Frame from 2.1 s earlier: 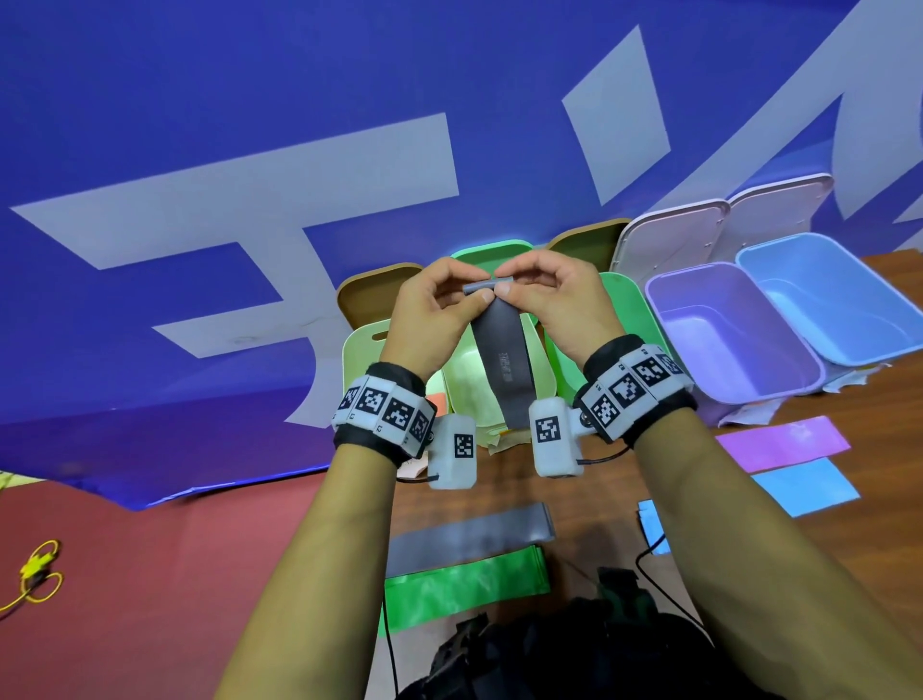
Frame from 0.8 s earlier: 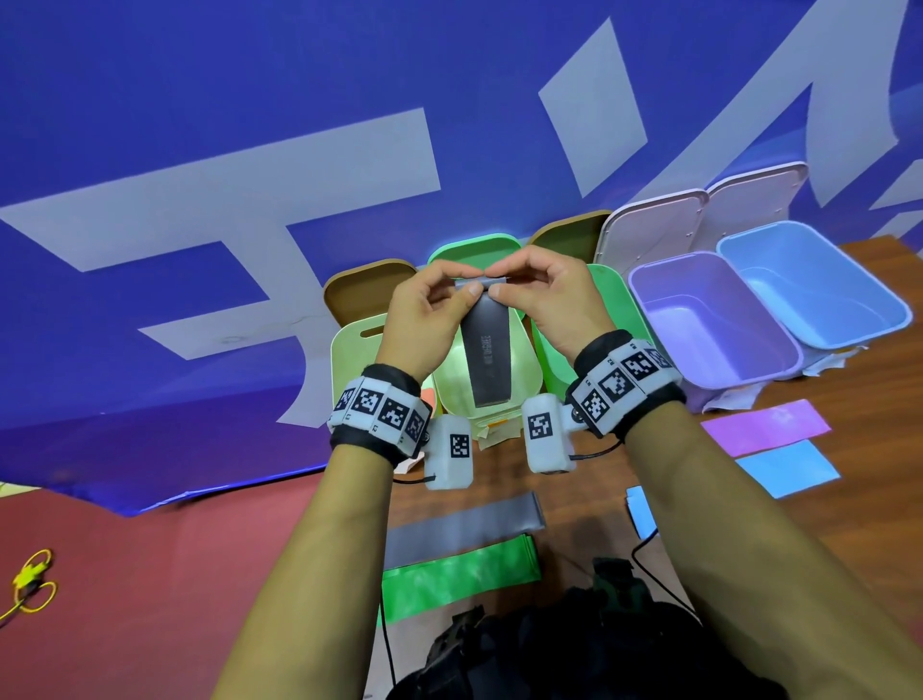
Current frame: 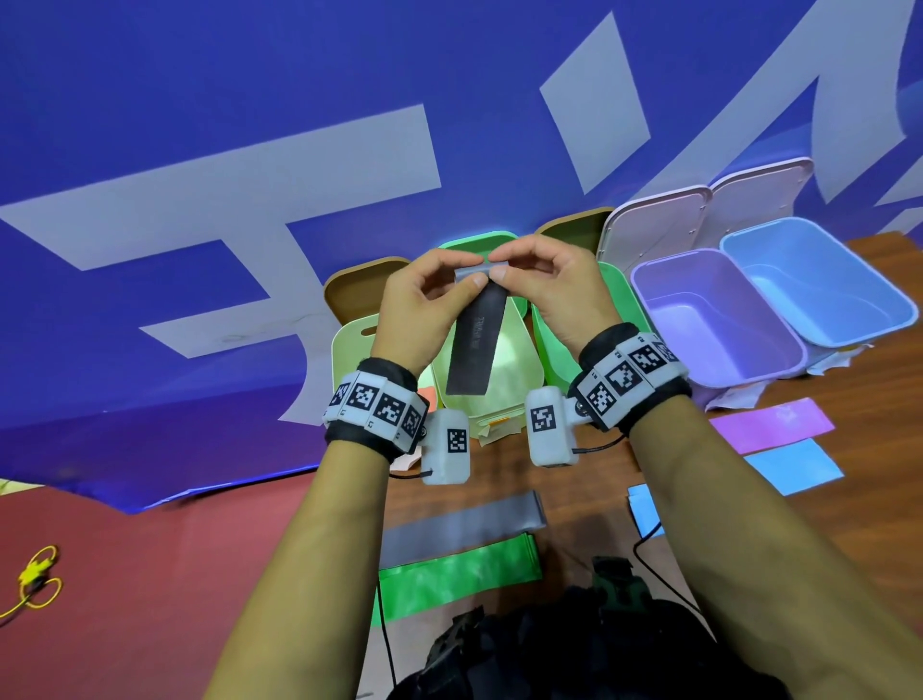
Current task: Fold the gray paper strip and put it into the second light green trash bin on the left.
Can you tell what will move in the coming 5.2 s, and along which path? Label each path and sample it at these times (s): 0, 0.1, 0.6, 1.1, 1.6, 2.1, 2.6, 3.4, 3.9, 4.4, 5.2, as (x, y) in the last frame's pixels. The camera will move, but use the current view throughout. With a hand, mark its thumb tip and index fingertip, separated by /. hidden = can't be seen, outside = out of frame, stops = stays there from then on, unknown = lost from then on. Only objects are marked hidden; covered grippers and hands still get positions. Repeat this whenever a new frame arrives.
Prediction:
gray paper strip: (477, 329) (485, 321) (491, 328) (497, 317) (508, 306) (513, 318) (507, 327) (522, 318) (523, 324) (520, 318) (512, 302)
left hand: (481, 279)/(479, 262) (479, 274)/(478, 263) (485, 285)/(484, 265) (488, 284)/(486, 271) (490, 282)/(490, 276) (495, 288)/(495, 282) (490, 297)/(487, 279) (512, 302)/(507, 285) (506, 302)/(502, 290) (504, 304)/(506, 301) (511, 300)/(503, 290)
right hand: (497, 274)/(494, 261) (499, 273)/(498, 259) (500, 283)/(504, 262) (508, 287)/(510, 267) (511, 279)/(513, 264) (517, 285)/(516, 271) (513, 290)/(510, 274) (535, 297)/(534, 273) (538, 308)/(534, 281) (530, 304)/(529, 284) (525, 289)/(521, 275)

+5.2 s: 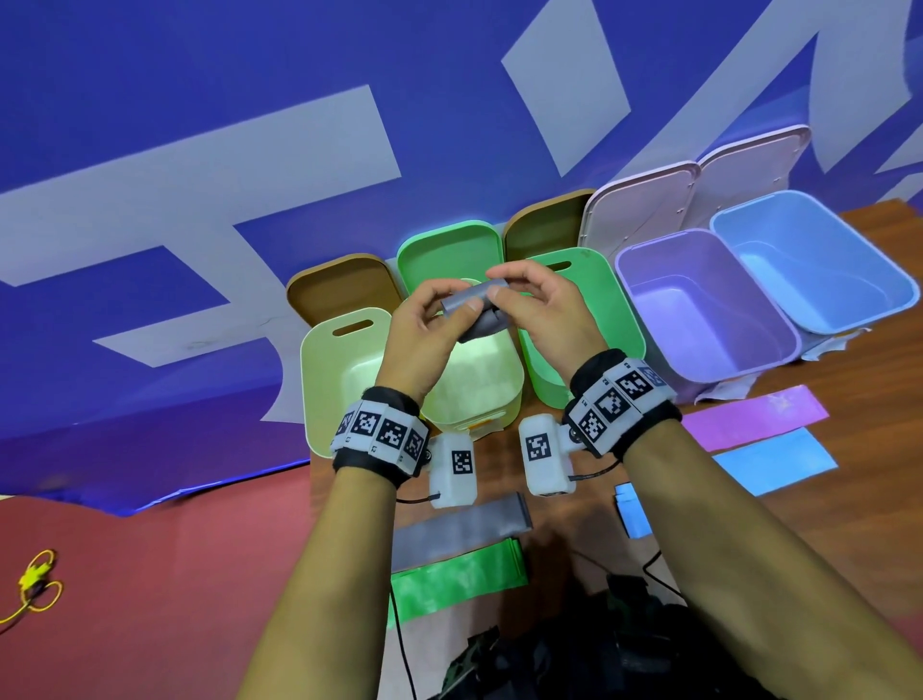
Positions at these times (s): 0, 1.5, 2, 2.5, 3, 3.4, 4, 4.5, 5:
gray paper strip: (479, 307) (476, 328) (487, 364) (487, 381) (491, 389) (493, 391) (456, 393) stops
left hand: (477, 305)/(470, 293) (480, 341)/(473, 322) (492, 375)/(486, 350) (494, 386)/(483, 364) (488, 396)/(483, 373) (490, 394)/(486, 376) (489, 412)/(485, 403) (497, 487)/(503, 479) (503, 510)/(513, 498)
right hand: (492, 293)/(488, 276) (488, 334)/(486, 319) (498, 366)/(490, 348) (497, 372)/(490, 359) (501, 382)/(492, 375) (505, 383)/(492, 377) (498, 411)/(490, 411) (515, 472)/(508, 474) (529, 501)/(521, 499)

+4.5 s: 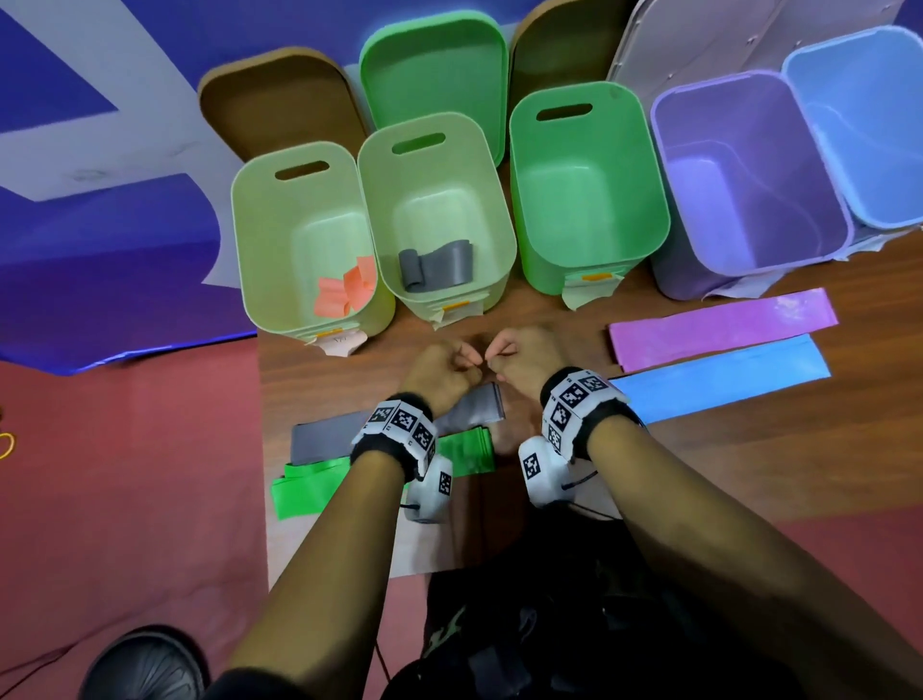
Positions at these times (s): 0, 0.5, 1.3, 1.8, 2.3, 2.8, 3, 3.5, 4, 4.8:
gray paper strip: (398, 423) (392, 424) (386, 423) (422, 388) (413, 302) (435, 249) (476, 245) (460, 233) (456, 228) (430, 226)
left hand: (473, 377)/(480, 369) (476, 399)/(488, 388) (471, 387)/(481, 377) (449, 327)/(449, 322) (417, 219)/(413, 215) (438, 136)/(438, 124) (453, 97)/(467, 109) (435, 80)/(442, 65) (429, 107)/(436, 73) (408, 110)/(414, 83)
right hand: (495, 362)/(486, 364) (505, 391)/(496, 389) (484, 379)/(479, 379) (456, 322)/(455, 319) (438, 211)/(427, 216) (470, 123)/(470, 156) (479, 101)/(477, 130) (455, 94)/(457, 84) (453, 108)/(459, 86) (439, 106)/(436, 84)

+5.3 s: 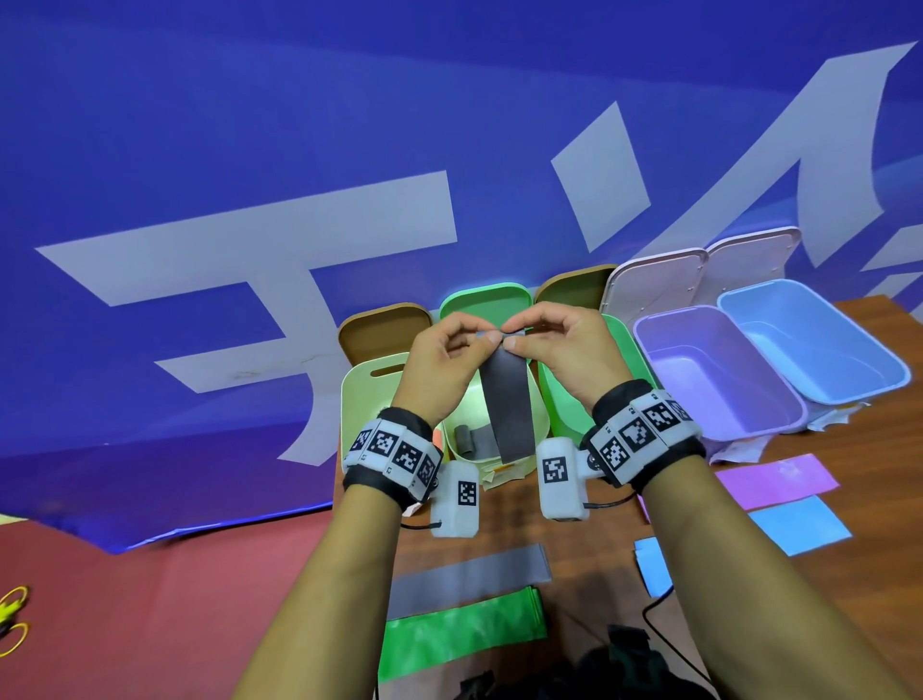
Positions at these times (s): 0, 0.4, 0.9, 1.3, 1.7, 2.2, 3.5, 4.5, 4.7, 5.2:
gray paper strip: (508, 397) (505, 393) (496, 385) (505, 382) (514, 382) (499, 378) (497, 372) (495, 380) (496, 383) (501, 386)

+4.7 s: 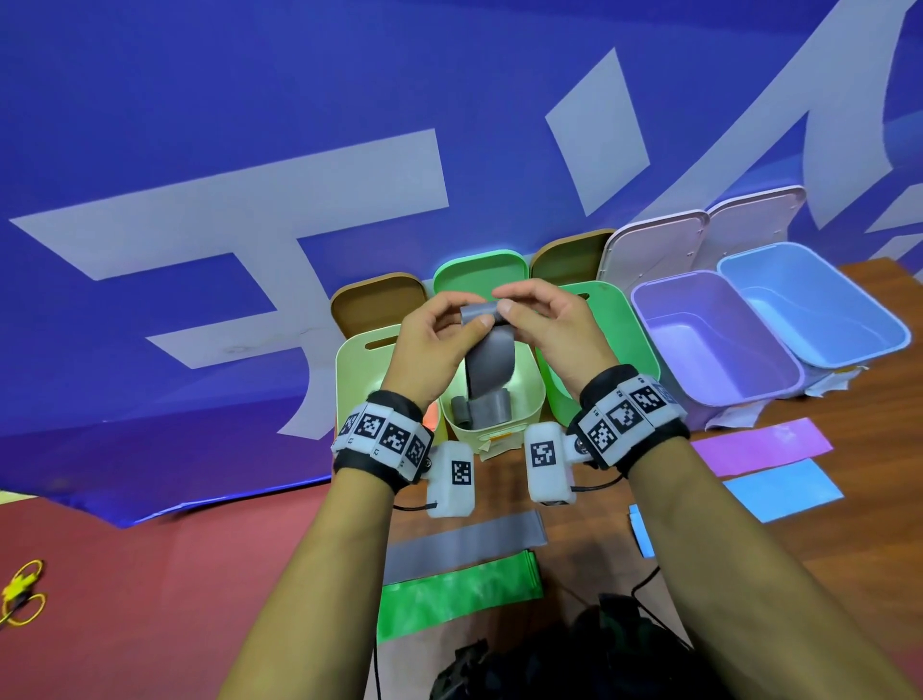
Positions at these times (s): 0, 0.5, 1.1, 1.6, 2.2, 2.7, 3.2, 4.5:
gray paper strip: (489, 351) (494, 354) (490, 334) (488, 335) (485, 339) (489, 337) (490, 328) (489, 325)
left hand: (485, 321)/(482, 306) (485, 317)/(481, 307) (487, 311)/(482, 301) (484, 315)/(479, 305) (487, 311)/(485, 314) (484, 316)/(482, 326) (483, 314)/(483, 312) (482, 332)/(477, 317)
right hand: (502, 310)/(495, 297) (504, 310)/(499, 295) (504, 304)/(497, 292) (501, 303)/(493, 293) (498, 305)/(491, 306) (503, 304)/(497, 305) (508, 304)/(500, 301) (498, 330)/(498, 309)

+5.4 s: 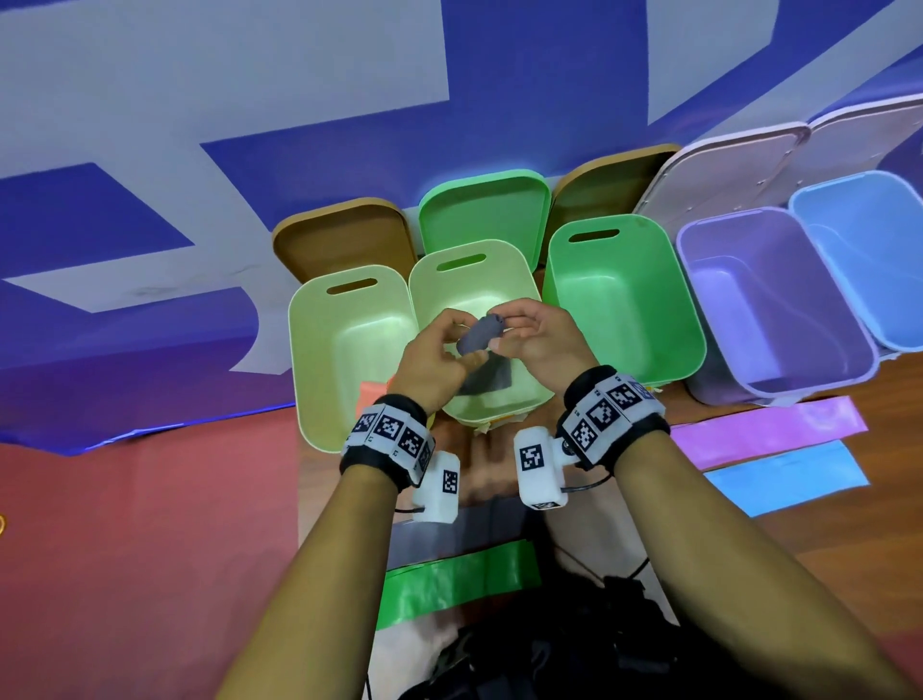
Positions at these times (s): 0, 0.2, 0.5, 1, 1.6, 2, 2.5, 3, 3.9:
gray paper strip: (480, 335) (483, 343) (481, 352) (486, 360) hidden hidden hidden hidden hidden
gray paper strip: (443, 535) (443, 535) (443, 535) (443, 535) (443, 535) (443, 535) (443, 535) (441, 536) (455, 487)
left hand: (489, 353)/(481, 327) (480, 359)/(483, 333) (476, 370)/(480, 349) (476, 377)/(482, 358) (406, 434)/(416, 419) (338, 516)/(344, 502) (318, 565)/(331, 547) (323, 562)/(330, 541) (422, 452)/(418, 443)
right hand: (492, 347)/(490, 319) (489, 358)/(487, 332) (491, 367)/(488, 338) (500, 369)/(494, 350) (443, 419)/(429, 420) (368, 502)/(359, 506) (345, 562)/(327, 568) (340, 557)/(332, 556) (428, 443)/(424, 443)

